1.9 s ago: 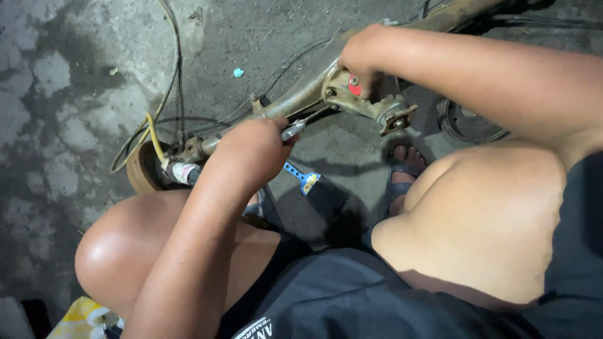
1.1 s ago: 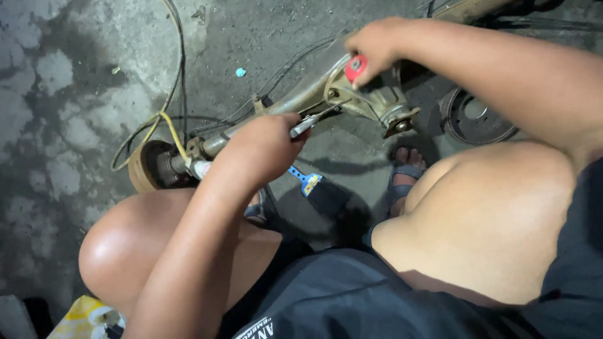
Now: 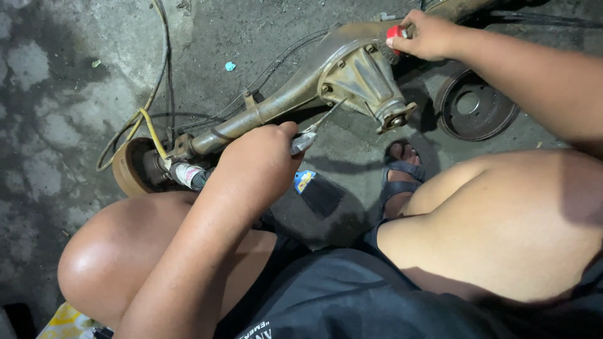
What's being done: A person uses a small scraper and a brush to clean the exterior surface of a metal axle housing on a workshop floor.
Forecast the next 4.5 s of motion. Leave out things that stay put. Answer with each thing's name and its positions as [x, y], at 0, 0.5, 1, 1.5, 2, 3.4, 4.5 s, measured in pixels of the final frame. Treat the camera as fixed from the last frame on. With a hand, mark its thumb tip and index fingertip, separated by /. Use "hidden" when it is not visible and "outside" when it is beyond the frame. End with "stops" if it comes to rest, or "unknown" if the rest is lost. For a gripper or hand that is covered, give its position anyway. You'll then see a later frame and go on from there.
red wire cup brush: [395, 40] [393, 43] [396, 44] [391, 45] [394, 47] hidden [376, 56]
metal air blow gun with long thin nozzle: [306, 138] [304, 141] [304, 143] [311, 140] [313, 138] [319, 138] [317, 135]
left hand: [301, 152]/[288, 153] [298, 156]/[287, 154] [300, 158]/[288, 154] [310, 156]/[298, 151] [309, 155]/[295, 151] [310, 157]/[308, 137] [316, 151]/[304, 148]
right hand: [390, 43]/[404, 25] [390, 63]/[406, 27] [397, 68]/[400, 27] [392, 70]/[404, 43] [398, 71]/[403, 42] [391, 84]/[381, 56] [367, 67]/[383, 38]

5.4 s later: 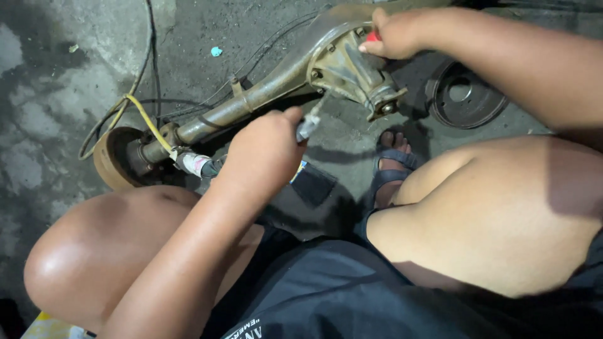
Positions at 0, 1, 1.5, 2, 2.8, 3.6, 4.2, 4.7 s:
red wire cup brush: [373, 40] [345, 38] [342, 57] [346, 66] [347, 67] [343, 65] [340, 50] [345, 49]
metal air blow gun with long thin nozzle: [308, 124] [285, 114] [278, 116] [273, 115] [273, 115] [273, 118] stops
left hand: [307, 140]/[296, 137] [281, 130]/[269, 127] [276, 131]/[261, 128] [268, 134]/[257, 125] [269, 131]/[258, 126] [270, 132]/[257, 134] [268, 139]/[258, 135] [272, 135]/[260, 133]
right hand: [361, 52]/[381, 28] [344, 53]/[355, 15] [346, 79]/[347, 40] [352, 87]/[338, 45] [353, 87]/[331, 41] [350, 85]/[335, 45] [349, 66]/[339, 27] [353, 74]/[345, 32]

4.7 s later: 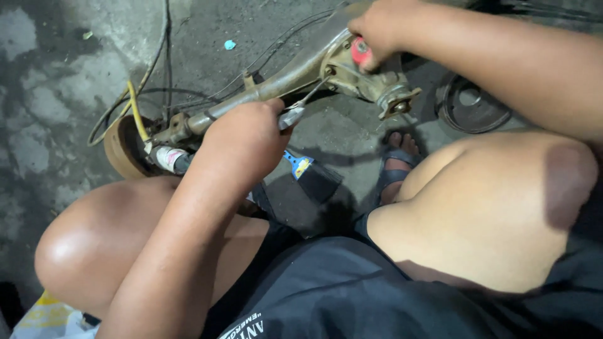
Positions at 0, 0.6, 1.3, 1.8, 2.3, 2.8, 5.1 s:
red wire cup brush: [360, 52] [376, 56] [358, 48] [353, 52] [351, 53] [357, 67] [363, 15]
left hand: [289, 130]/[277, 128] [294, 128]/[278, 126] [291, 129]/[278, 128] [291, 128]/[278, 129] [293, 127]/[278, 130] [281, 127]/[276, 112] [295, 136]/[286, 129]
right hand: [366, 76]/[360, 35] [378, 84]/[373, 38] [356, 71]/[367, 29] [355, 72]/[366, 27] [348, 76]/[356, 37] [355, 71]/[352, 36] [352, 41]/[367, 17]

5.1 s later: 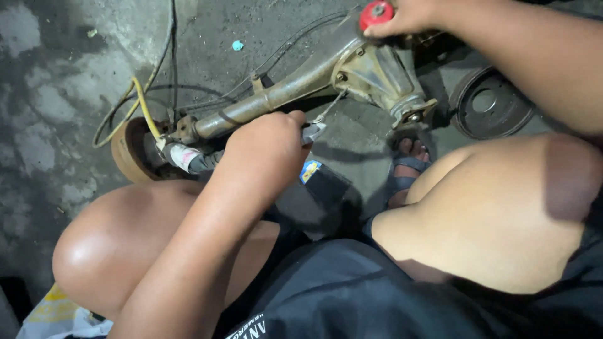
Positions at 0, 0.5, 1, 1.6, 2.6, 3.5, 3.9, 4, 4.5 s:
red wire cup brush: [376, 17] [366, 58] [370, 73] [394, 50] [415, 67] [437, 66] [440, 71] [436, 72] [435, 76]
metal air blow gun with long thin nozzle: [313, 131] [310, 143] [307, 146] [311, 146] [326, 146] [316, 158] [314, 165] [313, 167] [314, 174]
left hand: [307, 147]/[297, 139] [302, 159]/[293, 150] [304, 160]/[292, 153] [310, 161]/[294, 153] [320, 162]/[312, 154] [309, 178]/[299, 169] [310, 183]/[295, 176] [310, 185]/[296, 176] [306, 194]/[294, 184]
right hand: [364, 44]/[380, 19] [374, 80]/[369, 38] [378, 98]/[364, 51] [388, 78]/[396, 37] [410, 83]/[425, 52] [431, 89]/[448, 53] [428, 98]/[456, 75] [427, 101]/[454, 74] [421, 107]/[451, 78]

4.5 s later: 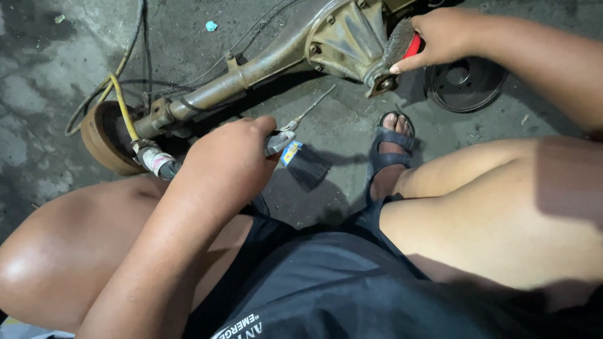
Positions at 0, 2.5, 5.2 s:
red wire cup brush: [405, 44] [347, 33] [451, 1]
metal air blow gun with long thin nozzle: [282, 138] [280, 114] [327, 85]
left hand: [274, 159]/[263, 150] [271, 135]/[263, 126] [325, 101]/[325, 85]
right hand: [393, 76]/[422, 46] [348, 55]/[352, 18] outside

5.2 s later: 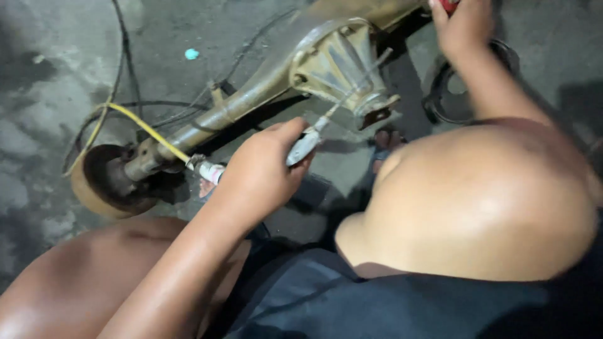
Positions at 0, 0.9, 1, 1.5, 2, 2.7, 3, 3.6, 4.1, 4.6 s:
red wire cup brush: [447, 5] [402, 35] [397, 37] [399, 27] [398, 40] [392, 63] [395, 49] [420, 22] [398, 47] [398, 36]
metal air blow gun with long thin nozzle: [307, 142] [325, 121] [325, 119] [317, 123] [315, 124] [314, 128] [312, 128] [309, 130] [302, 132] [297, 132]
left hand: [307, 160]/[305, 142] [333, 126]/[315, 134] [333, 125]/[315, 133] [321, 131]/[305, 137] [321, 133]/[306, 135] [313, 142]/[300, 139] [317, 139]/[300, 139] [318, 136]/[295, 146] [309, 141]/[291, 146] [307, 139]/[283, 150]
right hand: outside [389, 38]/[413, 19] [387, 41]/[409, 20] [396, 37]/[405, 7] [400, 55]/[401, 19] [390, 77]/[405, 66] [384, 66]/[403, 45] [410, 24]/[428, 21] [385, 55]/[407, 48] [385, 51]/[409, 36]

